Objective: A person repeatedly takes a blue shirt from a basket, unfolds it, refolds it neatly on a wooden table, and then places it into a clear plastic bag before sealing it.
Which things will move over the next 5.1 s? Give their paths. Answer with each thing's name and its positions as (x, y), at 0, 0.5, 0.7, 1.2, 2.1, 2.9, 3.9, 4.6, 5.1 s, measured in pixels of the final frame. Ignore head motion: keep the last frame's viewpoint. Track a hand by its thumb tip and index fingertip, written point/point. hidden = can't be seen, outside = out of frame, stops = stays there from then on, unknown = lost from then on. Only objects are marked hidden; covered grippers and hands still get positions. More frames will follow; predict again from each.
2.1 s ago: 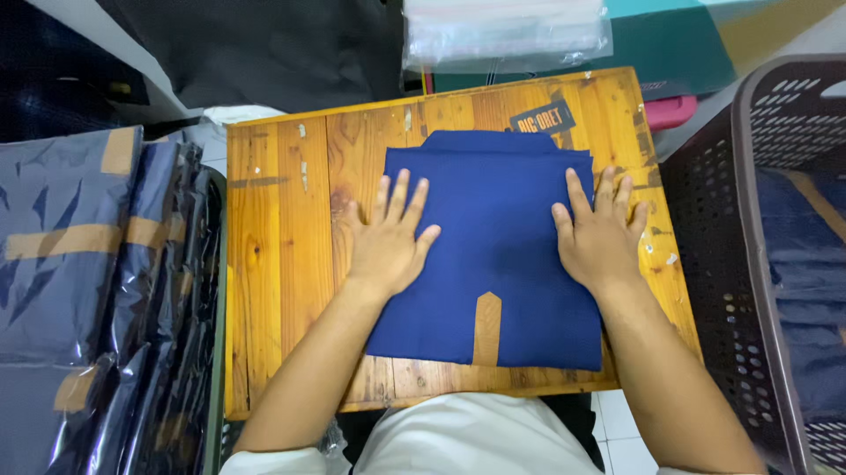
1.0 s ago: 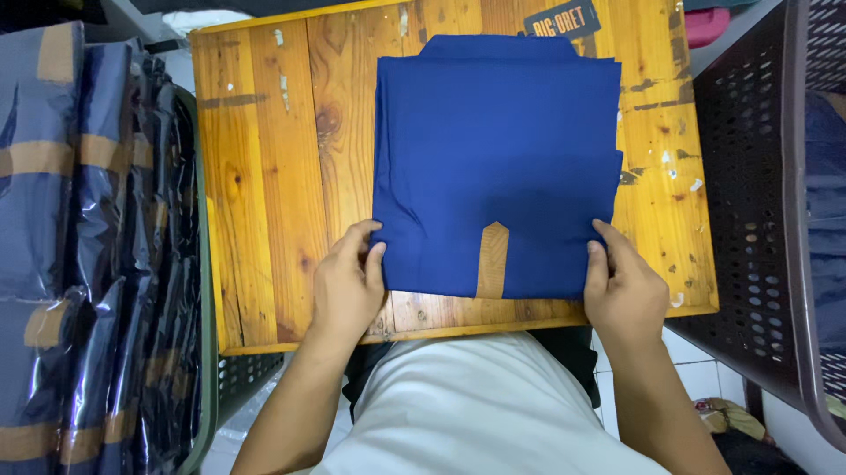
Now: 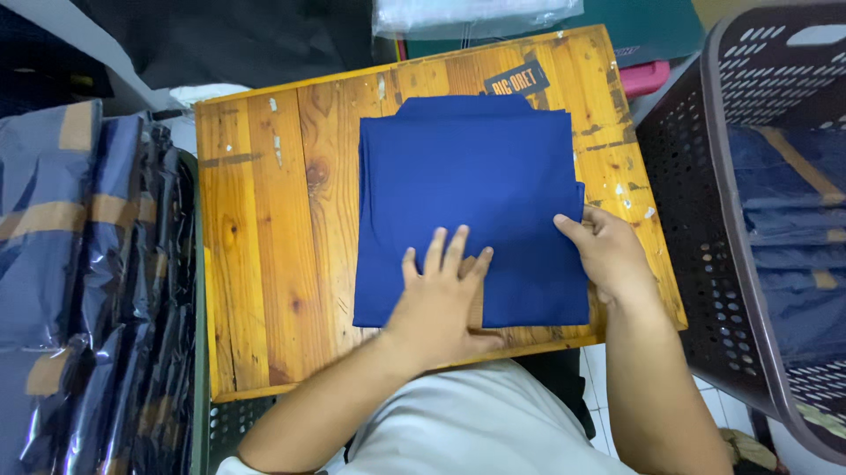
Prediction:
blue shirt with tan trim: (472, 214) (469, 198) (461, 191) (413, 202) (441, 196) (440, 189) (441, 192) (446, 194) (430, 209)
left hand: (505, 347)/(491, 254) (483, 274)/(501, 217) (463, 221)/(472, 204) (335, 235)/(351, 204) (339, 163)/(354, 163) (363, 234)/(327, 189) (362, 206)/(324, 186) (341, 125)/(334, 118) (308, 181)/(304, 183)
right hand: (546, 220)/(560, 215) (563, 155)/(542, 157) (575, 158)/(551, 143) (500, 167)/(506, 106) (500, 137)/(506, 119) (528, 150)/(551, 114) (550, 173)/(560, 161) (538, 184)/(550, 145) (520, 225)/(562, 198)

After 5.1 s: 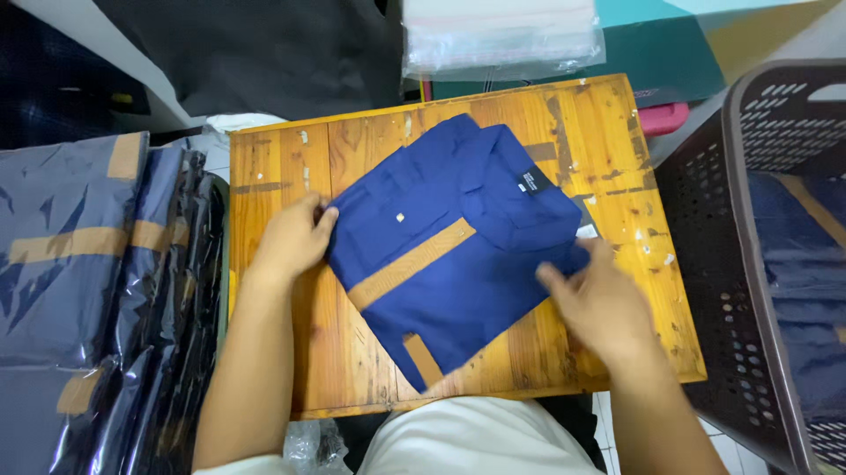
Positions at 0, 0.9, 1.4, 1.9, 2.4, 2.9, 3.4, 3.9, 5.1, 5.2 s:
blue shirt with tan trim: (452, 244) (457, 253) (461, 259) (463, 258) (455, 261) (454, 257) (449, 200) stops
dark hang tag with barcode: (583, 222) (468, 121) (468, 121) (468, 121) (468, 121) (468, 121) hidden hidden hidden hidden
left hand: (335, 211)/(330, 211) (366, 220)/(352, 223) (366, 233)/(359, 232) (351, 230)/(349, 236) (362, 279)/(334, 268) (392, 319)/(355, 283) (365, 290)/(335, 255) (368, 320)/(376, 306) (449, 303)/(413, 223) (446, 308)/(407, 231)
right hand: (541, 266)/(583, 240) (531, 200)/(541, 197) (531, 201)/(544, 185) (553, 186)/(559, 177) (539, 248)/(565, 227) (523, 290)/(559, 241) (549, 255)/(563, 220) (550, 277)/(546, 257) (466, 278)/(469, 231) (463, 282)/(466, 232)

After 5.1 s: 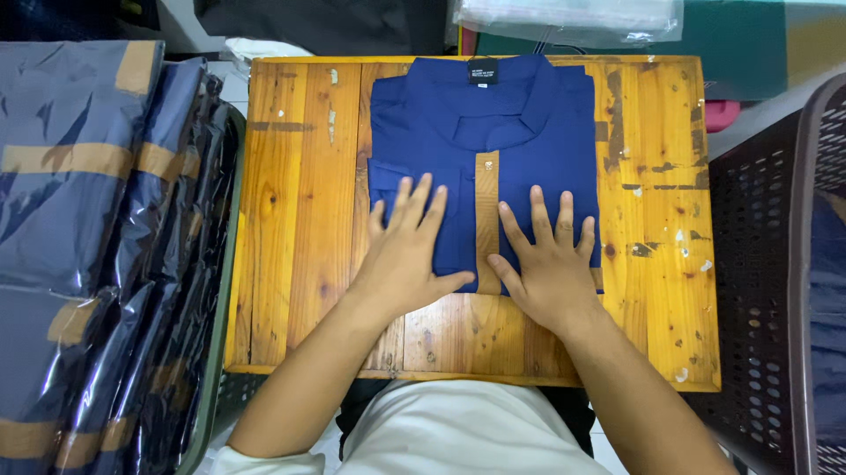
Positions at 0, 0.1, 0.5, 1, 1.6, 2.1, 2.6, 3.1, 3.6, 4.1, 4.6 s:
left hand: (472, 280)/(445, 190) (467, 285)/(436, 197) (465, 280)/(450, 205) (459, 239)/(453, 242) (463, 242)/(439, 185) (464, 247)/(417, 178) (462, 248)/(419, 179) (487, 268)/(457, 192) (485, 270)/(458, 195) stops
right hand: (491, 256)/(500, 207) (488, 260)/(497, 208) (486, 276)/(485, 234) (482, 291)/(479, 258) (488, 260)/(517, 196) (486, 260)/(509, 200) (546, 238)/(548, 195) (596, 231)/(586, 201) (582, 223)/(591, 188) (574, 281)/(593, 210) (588, 275)/(584, 206)

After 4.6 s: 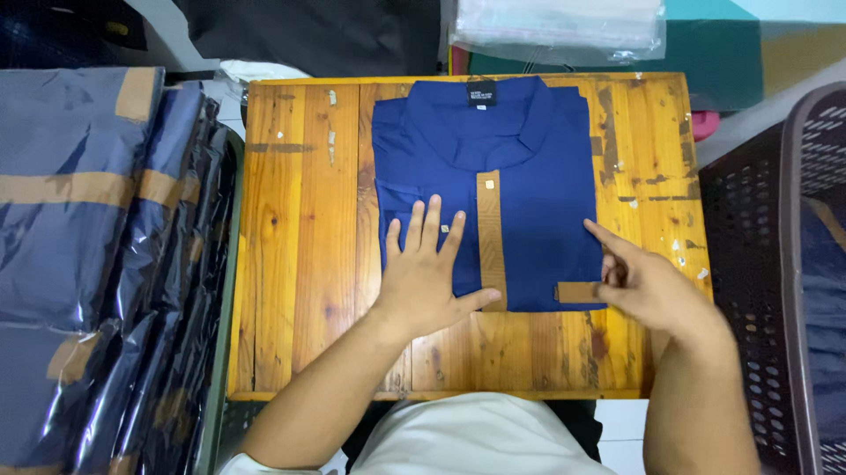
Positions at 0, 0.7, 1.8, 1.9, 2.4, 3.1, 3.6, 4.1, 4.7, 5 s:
blue shirt with tan trim: (485, 197) (481, 197) (481, 197) (481, 197) (481, 197) (481, 197) (481, 197) (484, 201) (482, 204) (484, 229)
clear plastic bag: hidden hidden hidden hidden hidden hidden outside (558, 37) (553, 147) (564, 138)
left hand: (498, 290)/(460, 213) (492, 265)/(462, 208) (492, 266)/(464, 206) (492, 265)/(463, 206) (490, 266)/(463, 207) (490, 264)/(464, 206) (489, 266)/(463, 206) (489, 274)/(460, 215) (493, 308)/(503, 269) (490, 341)/(489, 320)
right hand: (594, 286)/(586, 218) (541, 63)/(569, 26) (540, 52)/(550, 20) (542, 51)/(551, 17) (563, 39)/(554, 25) (554, 43)/(551, 37) (568, 29)/(570, 31) (517, 123)/(527, 122) (556, 222)/(544, 209) (566, 215)/(559, 207)

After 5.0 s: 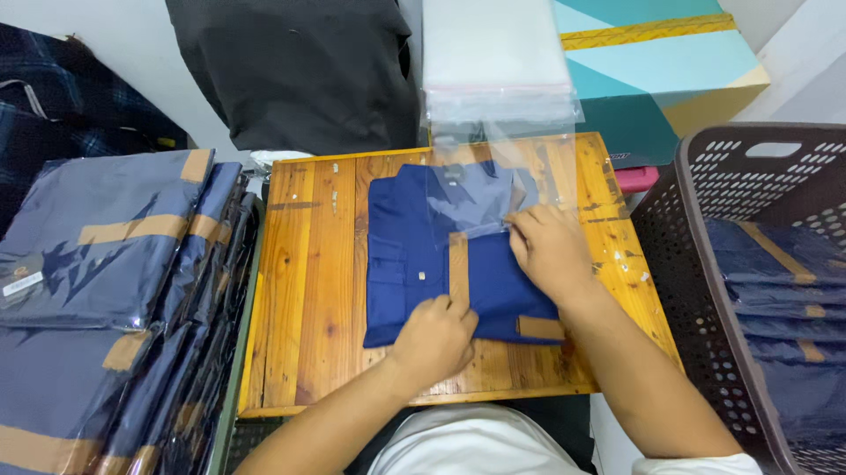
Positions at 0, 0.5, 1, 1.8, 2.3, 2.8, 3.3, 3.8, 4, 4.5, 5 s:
blue shirt with tan trim: (459, 256) (462, 301) (463, 297) stops
clear plastic bag: (502, 172) (488, 186) (473, 185) (420, 132) (408, 124) (408, 131) (452, 172) (464, 190) (463, 189) (449, 175) (429, 171)
dark hang tag with barcode: hidden (455, 169) (455, 169) (449, 163) (450, 150) (454, 191) (450, 284) (447, 282) stops
left hand: (470, 343)/(467, 324) (443, 286)/(427, 237) (389, 242)/(395, 238) (355, 208)/(363, 206) (341, 205)/(351, 202) (341, 206)/(348, 200) (387, 218)/(389, 209) (407, 226)/(409, 216) (406, 226)/(409, 216) (393, 206)/(393, 201) (392, 221)/(387, 216)
right hand: (514, 229)/(508, 223) (475, 251)/(470, 242) (531, 236)/(544, 228) (443, 168)/(457, 162) (445, 167)/(461, 155) (458, 202)/(456, 189) (468, 308)/(459, 290) (469, 304)/(469, 294) (499, 263)/(504, 240) (530, 210)/(542, 194) (519, 220)/(538, 214)

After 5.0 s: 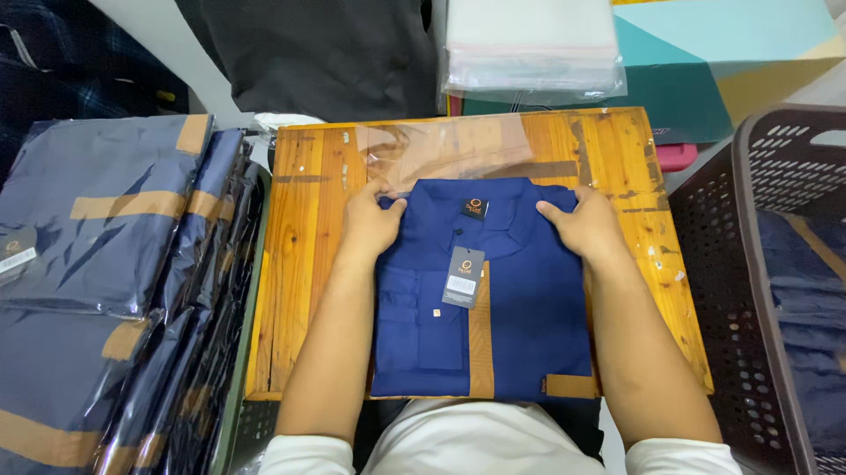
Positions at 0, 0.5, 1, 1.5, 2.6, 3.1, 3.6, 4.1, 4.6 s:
blue shirt with tan trim: (481, 288) (481, 287) (480, 277) (480, 277) (468, 291) (463, 299) (453, 303) (449, 316) (443, 303)
clear plastic bag: (447, 149) (431, 151) (424, 142) (426, 148) (480, 144) (472, 142) (442, 121) (451, 143) (426, 154)
dark hang tag with barcode: (463, 277) (463, 277) (463, 277) (463, 277) (459, 263) (456, 270) (453, 287) (451, 300) (450, 283)
left hand: (405, 202)/(399, 197) (388, 205)/(379, 196) (393, 197)/(383, 190) (399, 205)/(376, 191) (449, 220)/(429, 196) (460, 239)/(440, 195) (408, 171)/(401, 168) (414, 193)/(421, 179) (399, 186)/(406, 170)
right hand: (542, 209)/(563, 201) (556, 220)/(562, 212) (549, 204)/(566, 196) (544, 201)/(557, 198) (476, 203)/(484, 195) (433, 215)/(462, 202) (460, 244)/(459, 209) (457, 245)/(453, 216) (459, 232)/(455, 206)

